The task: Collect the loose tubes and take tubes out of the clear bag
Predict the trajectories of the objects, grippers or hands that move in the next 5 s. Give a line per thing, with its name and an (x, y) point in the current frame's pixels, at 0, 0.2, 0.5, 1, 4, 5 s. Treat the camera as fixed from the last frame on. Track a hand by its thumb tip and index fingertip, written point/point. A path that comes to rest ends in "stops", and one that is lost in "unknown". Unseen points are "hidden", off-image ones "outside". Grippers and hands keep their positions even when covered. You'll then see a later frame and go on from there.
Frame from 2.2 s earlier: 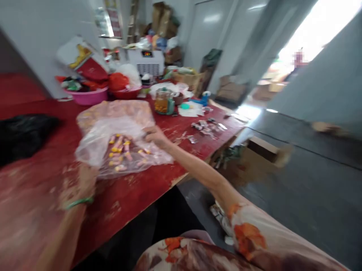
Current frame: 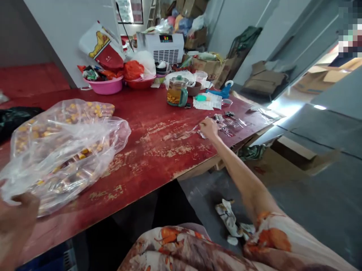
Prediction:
open clear plastic bag of tubes: hidden (74, 160) (74, 160) (74, 160) (85, 160) (75, 174)
small printed label packet: (202, 134) (203, 133) (203, 134) (202, 135) (143, 162) (143, 162)
right hand: (199, 125)/(197, 126) (206, 134)/(209, 135) unknown

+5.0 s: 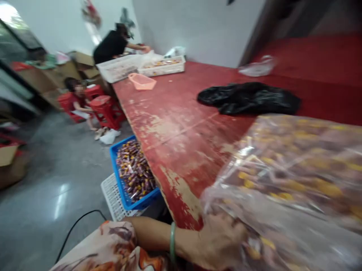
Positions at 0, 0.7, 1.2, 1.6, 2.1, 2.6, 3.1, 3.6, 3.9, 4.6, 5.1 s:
open clear plastic bag of tubes: (288, 233) outside outside outside outside outside stops
stack of printed label sleeves: hidden hidden (240, 246) (250, 192) (237, 190) (251, 259) outside (235, 264) (232, 261) outside outside

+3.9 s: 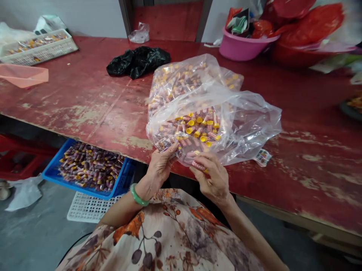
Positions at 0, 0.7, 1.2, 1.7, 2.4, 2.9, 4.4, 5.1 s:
stack of printed label sleeves: (164, 145) (169, 149) (170, 147) (169, 146) (174, 152) (168, 147) (178, 158) (184, 159)
pink tube with yellow cap: (200, 167) (201, 170) (195, 165) (195, 167) (196, 164) (214, 163) (205, 174) (198, 166)
left hand: (180, 143)/(176, 140) (181, 143)/(179, 141) (184, 143)/(181, 141) (182, 144)/(179, 142) (192, 154)/(187, 150) (185, 150)/(179, 146) (195, 161)/(192, 158) (198, 161)/(196, 162)
right hand: (195, 167)/(193, 160) (195, 168)/(196, 161) (195, 169)/(196, 164) (191, 168)/(193, 160) (191, 159)/(191, 159) (206, 163)/(205, 159) (200, 175)/(203, 170) (206, 180)/(205, 169)

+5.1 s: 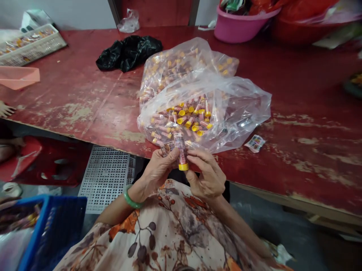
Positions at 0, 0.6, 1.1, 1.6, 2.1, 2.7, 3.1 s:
stack of printed label sleeves: (168, 149) (171, 153) (164, 146) (144, 143) (141, 144) (154, 149) (151, 150)
pink tube with yellow cap: (182, 154) (186, 151) (178, 147) (157, 142) (152, 142) (167, 148) (164, 148)
left hand: (180, 149)/(181, 151) (186, 155)/(188, 156) (177, 148)/(182, 153) (151, 143)/(162, 144) (148, 143)/(160, 146) (164, 151)/(173, 151) (162, 150)/(170, 149)
right hand: (190, 168)/(187, 157) (193, 163)/(190, 164) (193, 170)/(195, 167) unknown

